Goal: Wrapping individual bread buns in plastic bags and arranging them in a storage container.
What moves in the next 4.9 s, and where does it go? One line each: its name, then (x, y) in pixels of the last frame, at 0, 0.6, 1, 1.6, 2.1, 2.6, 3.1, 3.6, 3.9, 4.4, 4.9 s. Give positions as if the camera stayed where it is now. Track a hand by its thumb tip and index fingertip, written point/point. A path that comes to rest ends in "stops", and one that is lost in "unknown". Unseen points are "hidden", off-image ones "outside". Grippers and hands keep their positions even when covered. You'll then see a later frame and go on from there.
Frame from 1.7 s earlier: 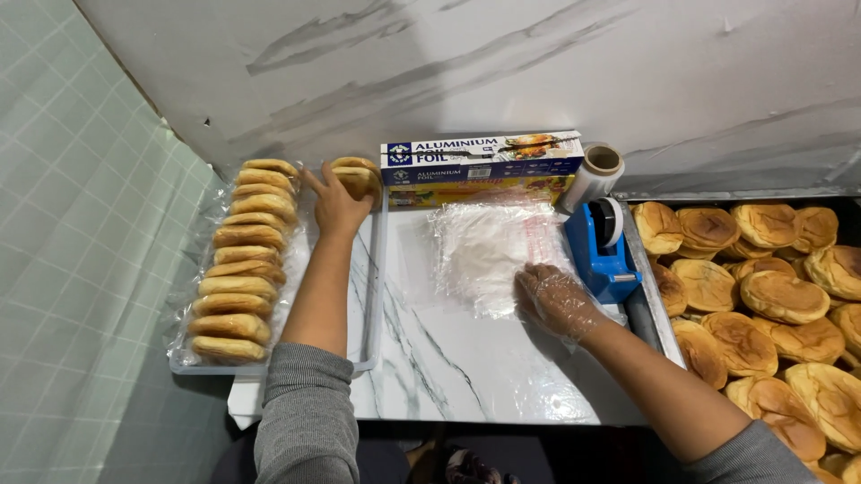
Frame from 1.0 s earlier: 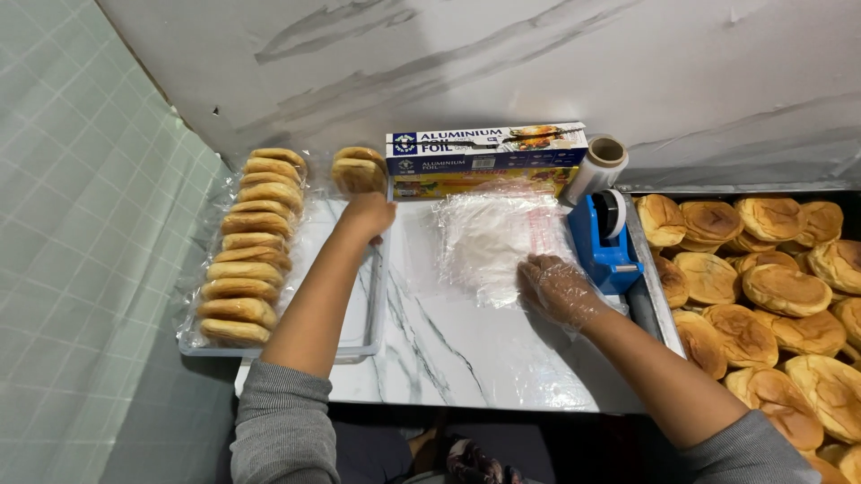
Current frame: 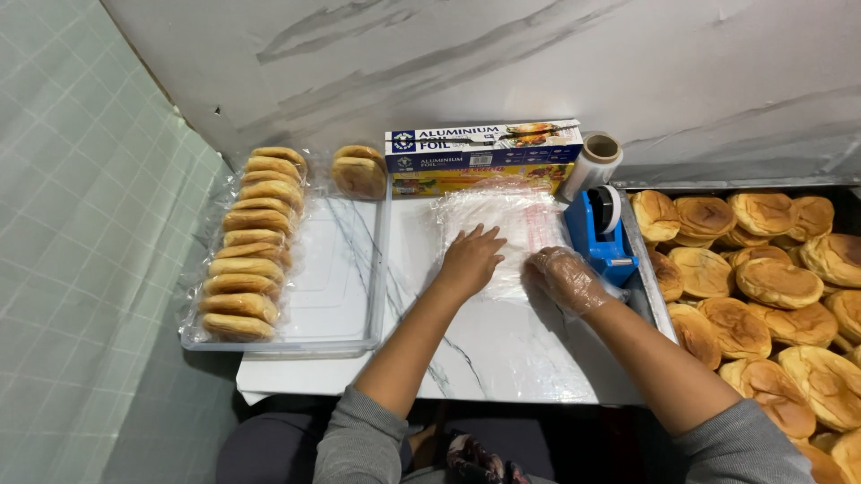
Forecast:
clear plastic bag: (500, 245) (503, 246) (503, 246) (518, 240) (518, 247) (516, 256) (512, 248) (514, 251) (513, 251) (514, 247) (522, 276)
left hand: (500, 259)/(504, 243) (501, 249)/(508, 237) (472, 221)/(485, 215) (509, 252)/(504, 218) (504, 250)/(501, 234) (500, 245)/(488, 251) (497, 244)/(489, 240) (498, 247)/(488, 235) (502, 252)/(492, 230) (494, 242)/(493, 228) (515, 286)/(521, 262)
right hand: (533, 270)/(530, 264) (542, 271)/(547, 271) (542, 268)/(546, 270) (557, 236)/(563, 204) (545, 249)/(559, 243) (545, 245)/(537, 236) (552, 236)/(540, 241) (561, 230)/(546, 237) (556, 236)/(544, 235) (576, 235)/(542, 222) (527, 270)/(503, 243)

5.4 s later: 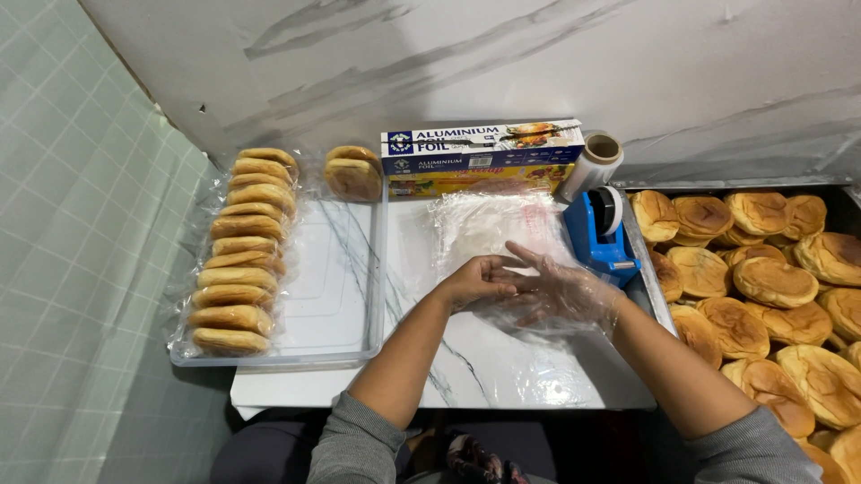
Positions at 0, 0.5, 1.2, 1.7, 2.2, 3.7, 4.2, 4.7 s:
clear plastic bag: (530, 290) (530, 284) (510, 262) (506, 259) (507, 260) (519, 255) (511, 252) (505, 233)
round golden bread bun: (775, 282) (775, 282) (765, 280) (761, 274) (732, 199) (508, 243) (493, 242) (470, 224)
left hand: (518, 294)/(523, 260) (509, 260)/(512, 231) (462, 229)/(476, 215) (455, 228)/(472, 216) (455, 227)/(475, 217) (507, 268)/(499, 239) (507, 269)/(502, 241) (490, 243)/(476, 230)
right hand: (545, 254)/(507, 240) (542, 255)/(506, 240) (744, 283)/(770, 262) (732, 277)/(773, 285) (746, 214)/(762, 198) (539, 259)/(540, 228) (538, 259)/(523, 233) (557, 240)/(559, 237)

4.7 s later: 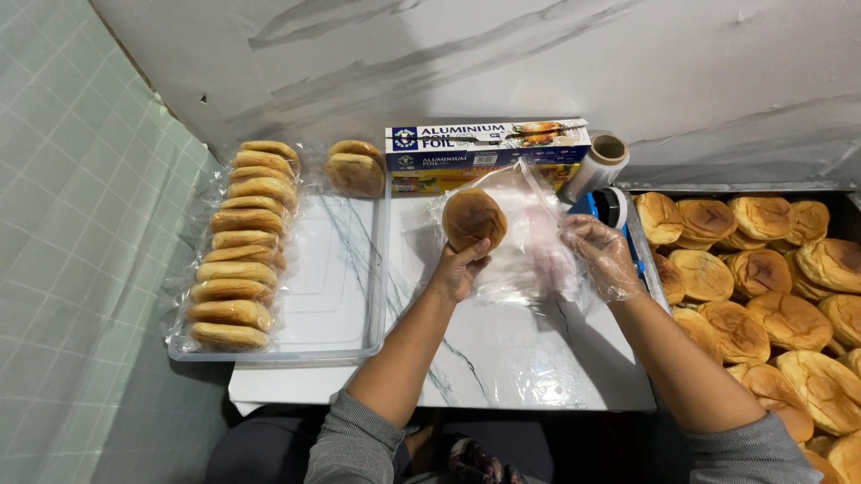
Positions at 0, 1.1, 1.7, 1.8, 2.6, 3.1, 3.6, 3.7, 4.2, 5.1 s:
clear plastic bag: (509, 231) (521, 265) (518, 260) (517, 253) (511, 252) (507, 257) (499, 258) (498, 258) (523, 238) (490, 242)
round golden bread bun: (474, 222) (520, 276) (511, 262) (507, 252) (500, 249) (502, 255) (498, 256) (497, 256) (527, 234) (488, 237)
left hand: (493, 241)/(478, 228) (494, 239)/(505, 231) (484, 226)/(495, 229) (483, 225)/(495, 227) (479, 236)/(476, 250) (481, 249)/(470, 263) (480, 245)/(476, 258) (479, 246)/(480, 258) (498, 245)/(478, 217) (481, 236)/(483, 229)
right hand: (561, 239)/(563, 237) (554, 239)/(543, 242) (567, 235)/(568, 228) (568, 230)/(566, 224) (556, 250)/(551, 241) (549, 267)/(559, 253) (505, 292)/(500, 255) (507, 291)/(501, 254) (527, 258)/(531, 235) (511, 273)/(511, 256)

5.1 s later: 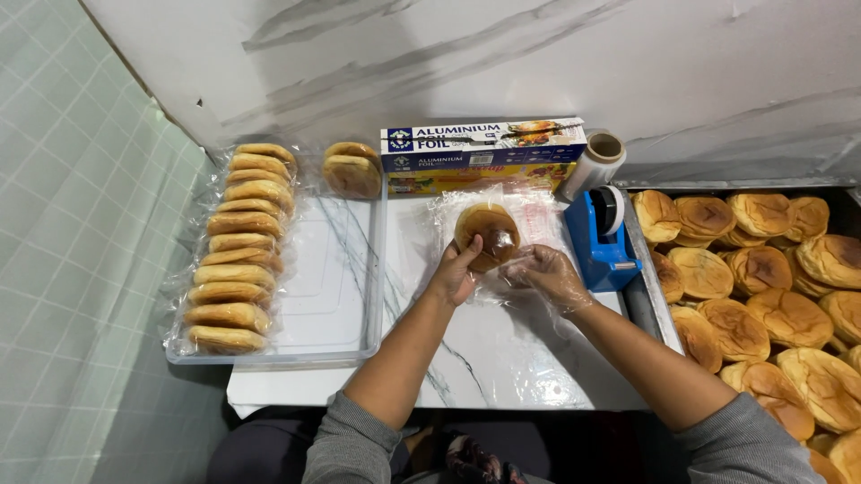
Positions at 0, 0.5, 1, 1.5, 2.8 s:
clear plastic bag: (490, 242) (514, 270) (520, 273) (521, 281) (514, 295)
round golden bread bun: (487, 237) (514, 265) (520, 269) (522, 277) (520, 288)
left hand: (481, 236)/(482, 228) (521, 276)/(514, 229) (521, 299)/(522, 241) (519, 306)/(523, 235) (510, 308)/(524, 272)
right hand: (510, 273)/(511, 255) (532, 246)/(528, 238) (535, 248)/(537, 235) (535, 247)/(536, 243) (537, 254)/(539, 259)

